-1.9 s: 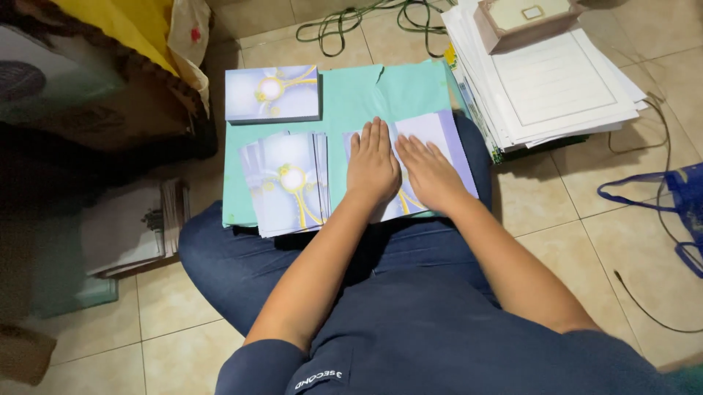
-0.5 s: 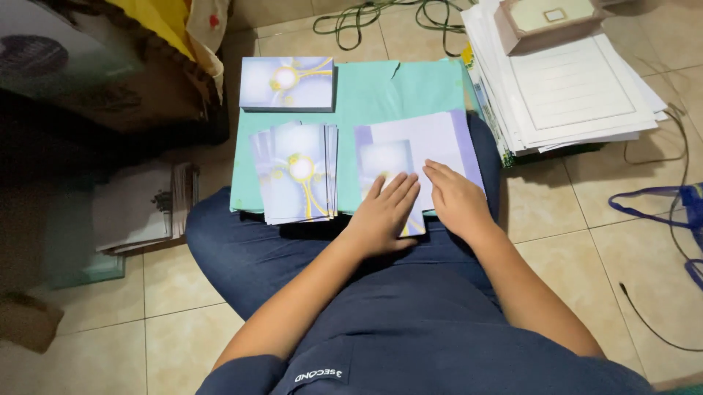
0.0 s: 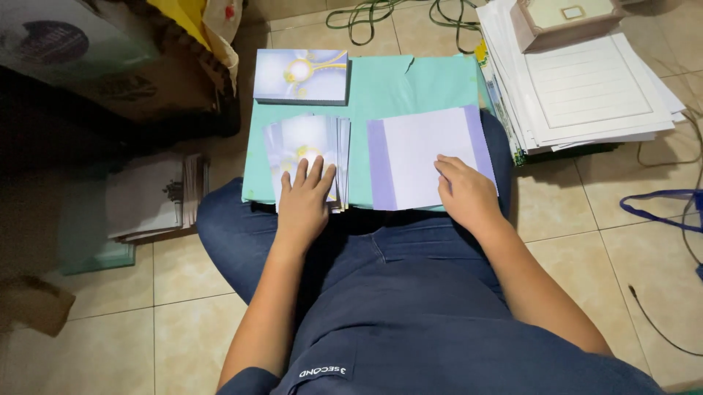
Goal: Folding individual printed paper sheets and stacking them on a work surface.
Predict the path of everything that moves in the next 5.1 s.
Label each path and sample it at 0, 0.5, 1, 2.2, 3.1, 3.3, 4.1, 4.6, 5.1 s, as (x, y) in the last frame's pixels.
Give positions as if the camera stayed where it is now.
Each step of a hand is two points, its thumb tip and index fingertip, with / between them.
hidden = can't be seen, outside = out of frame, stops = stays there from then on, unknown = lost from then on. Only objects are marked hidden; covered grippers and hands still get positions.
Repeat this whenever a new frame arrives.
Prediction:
lavender printed paper sheet: (428, 158) (417, 143) (404, 110) (395, 115) (400, 140) (400, 142) (402, 154) stops
left hand: (320, 197)/(334, 166) (420, 182)/(422, 148) (411, 179)/(418, 149) (388, 157)/(389, 134) (415, 150)/(409, 122) (415, 150)/(410, 123) (414, 150)/(411, 124) (415, 151)/(412, 125) (424, 171)/(429, 141)
right hand: (442, 176)/(435, 166) (460, 162)/(490, 142) (449, 163)/(472, 142) (407, 193)/(412, 144) (432, 153)/(414, 126) (444, 174)/(423, 149) (430, 136)/(418, 113) (437, 162)/(426, 136) (441, 169)/(431, 145)

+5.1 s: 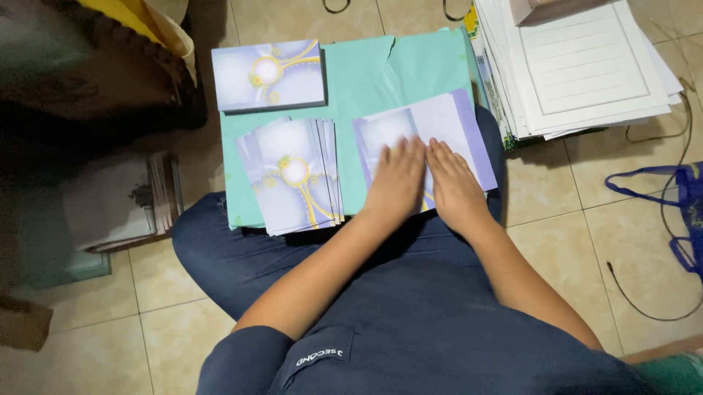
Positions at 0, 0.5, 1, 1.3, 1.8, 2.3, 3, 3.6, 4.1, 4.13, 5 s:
lavender printed paper sheet: (394, 162) (304, 170) (295, 175) stops
lavender printed paper sheet: (437, 125) (417, 160) (423, 156) (422, 149) (401, 162) (390, 158) (391, 157) (393, 161) (395, 160) stops
left hand: (419, 177)/(423, 143) (310, 222)/(322, 194) (428, 173)/(425, 139) (429, 169)/(417, 132) (383, 143)/(382, 127) (413, 148)/(409, 116) (409, 143)/(405, 110) (408, 135)/(406, 106) (408, 135)/(401, 103) (408, 134)/(402, 103) (417, 133)/(415, 101)
right hand: (437, 175)/(426, 148) (447, 161)/(486, 130) (447, 166)/(487, 142) (456, 165)/(480, 136) (421, 198)/(422, 169) (431, 181)/(416, 154) (420, 131)/(410, 99) (422, 139)/(412, 107) (422, 138)/(412, 107) (422, 137)/(411, 106) (439, 188)/(427, 156)

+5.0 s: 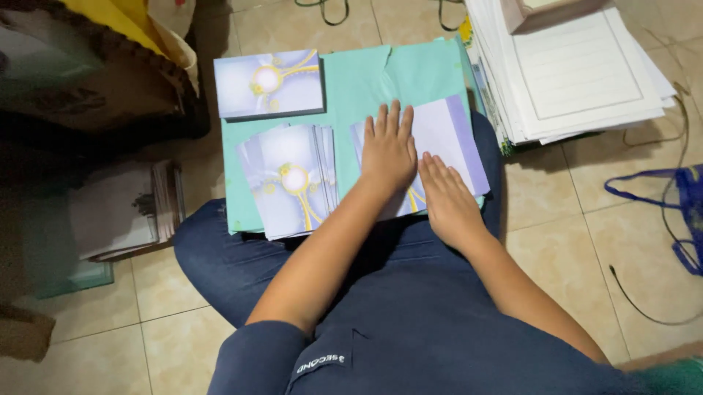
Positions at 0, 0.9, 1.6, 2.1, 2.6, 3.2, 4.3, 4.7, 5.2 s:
lavender printed paper sheet: (392, 165) (290, 187) stops
lavender printed paper sheet: (437, 134) (416, 184) (426, 167) (390, 181) (374, 173) (375, 165) (405, 173) (408, 178) (410, 182)
left hand: (410, 139)/(408, 108) (311, 235)/(320, 201) (427, 198)/(425, 160) (381, 158)/(386, 150) (416, 160)/(414, 130) (403, 153)/(399, 117) (402, 152)/(399, 116) (405, 151)/(404, 115) (403, 149)/(395, 113)
right hand: (432, 191)/(420, 161) (449, 176)/(484, 152) (459, 180)/(489, 153) (418, 219)/(405, 175) (418, 188)/(410, 173) (429, 183)/(418, 155) (419, 155)/(409, 124) (429, 182)/(417, 151) (434, 196)/(414, 167)

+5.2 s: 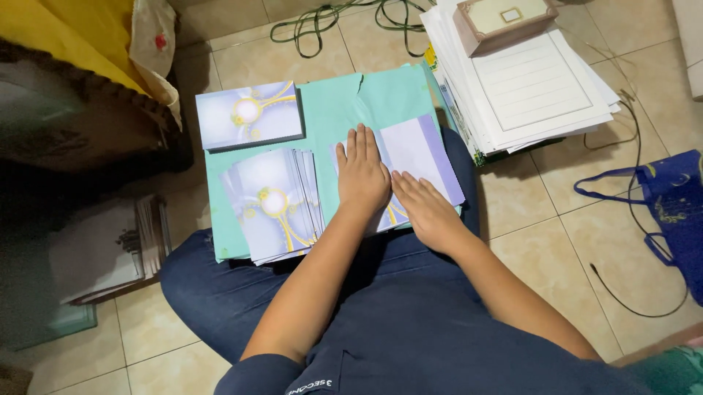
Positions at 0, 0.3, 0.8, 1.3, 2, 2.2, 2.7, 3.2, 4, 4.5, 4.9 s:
right hand: (411, 204)/(389, 179) (394, 159)/(379, 133) (408, 197)/(394, 170) (407, 197)/(387, 173) (407, 193)/(391, 167) (408, 197)/(395, 170) (408, 195)/(393, 168) (394, 159)/(379, 134) (399, 175)/(385, 150) (392, 151)/(379, 124) (408, 195)/(394, 168)

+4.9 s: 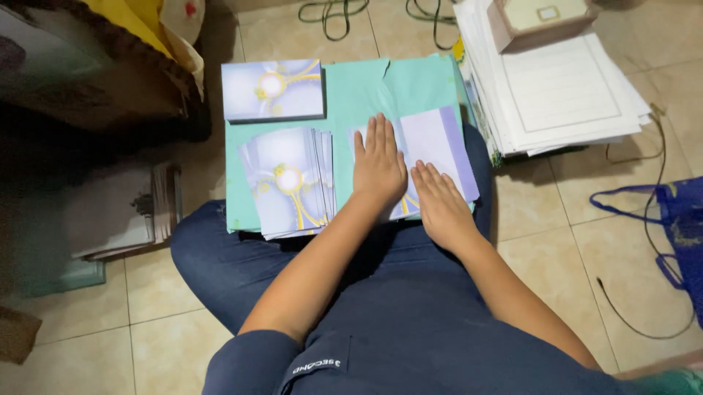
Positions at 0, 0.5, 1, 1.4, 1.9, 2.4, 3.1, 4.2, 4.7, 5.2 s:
lavender printed paper sheet: (386, 170) (392, 180) (359, 185) (292, 178) (284, 182) stops
lavender printed paper sheet: (428, 139) (428, 139) (402, 162) (415, 165) (415, 158) (393, 166) (385, 173) (384, 174) stops
left hand: (400, 155)/(388, 124) (417, 209)/(414, 176) (354, 219)/(370, 197) (347, 218)/(341, 190) (414, 181)/(410, 153) (365, 152)/(361, 128) (394, 155)/(394, 126) stops
right hand: (424, 197)/(413, 169) (415, 152)/(404, 126) (432, 144)/(447, 114) (440, 182)/(473, 156) (445, 183)/(472, 159) (419, 188)/(412, 168) (417, 165)/(402, 141) (410, 156)/(401, 132) (421, 186)/(412, 161) (425, 203)/(411, 176)

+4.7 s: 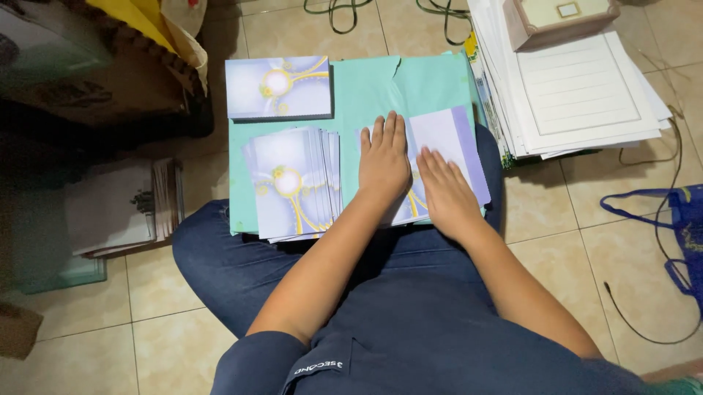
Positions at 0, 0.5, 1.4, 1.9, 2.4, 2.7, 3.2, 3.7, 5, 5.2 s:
lavender printed paper sheet: (392, 173) (394, 174) (388, 174) (315, 179) (293, 181) stops
lavender printed paper sheet: (437, 134) (437, 134) (437, 134) (413, 173) (417, 169) (424, 166) (412, 166) (411, 171) (405, 177) (400, 173)
left hand: (400, 150)/(400, 118) (401, 151)/(398, 118) (424, 208)/(425, 169) (336, 214)/(360, 188) (398, 187)/(394, 163) (430, 192)/(429, 160) (412, 179)/(419, 167) (401, 161)/(419, 156) (415, 148)/(416, 116) (412, 148)/(412, 119)
right hand: (428, 183)/(418, 156) (431, 201)/(418, 172) (434, 197)/(424, 171) (425, 187)/(426, 168) (429, 178)/(431, 168) (469, 175)/(484, 163) (447, 193)/(420, 166) (436, 182)/(422, 161) (437, 202)/(427, 172) (424, 159)/(419, 130)

